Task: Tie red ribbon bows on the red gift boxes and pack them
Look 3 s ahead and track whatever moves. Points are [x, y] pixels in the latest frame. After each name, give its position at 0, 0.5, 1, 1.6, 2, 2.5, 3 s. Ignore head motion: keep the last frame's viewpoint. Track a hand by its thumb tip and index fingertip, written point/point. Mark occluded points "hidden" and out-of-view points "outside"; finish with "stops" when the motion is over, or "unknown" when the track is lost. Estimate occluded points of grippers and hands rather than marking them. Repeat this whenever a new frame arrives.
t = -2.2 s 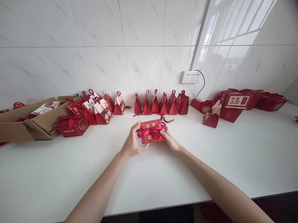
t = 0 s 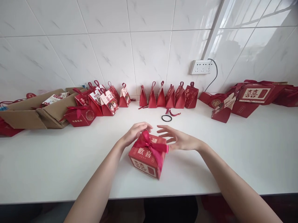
red gift box with ribbon: [148, 155] [152, 153] [156, 151] [163, 149] [161, 148] [150, 149] [152, 149]
left hand: [147, 125]/[151, 129] [152, 133]/[157, 132] [141, 138]/[139, 145] [148, 148]/[146, 148] [141, 136]/[137, 141] [136, 124]/[131, 132] [116, 115]/[110, 124]
right hand: [165, 150]/[157, 127] [165, 153]/[173, 157] [169, 132]/[177, 141] [173, 124]/[177, 134] [177, 122]/[185, 131] [164, 138]/[170, 150] [188, 121]/[194, 129]

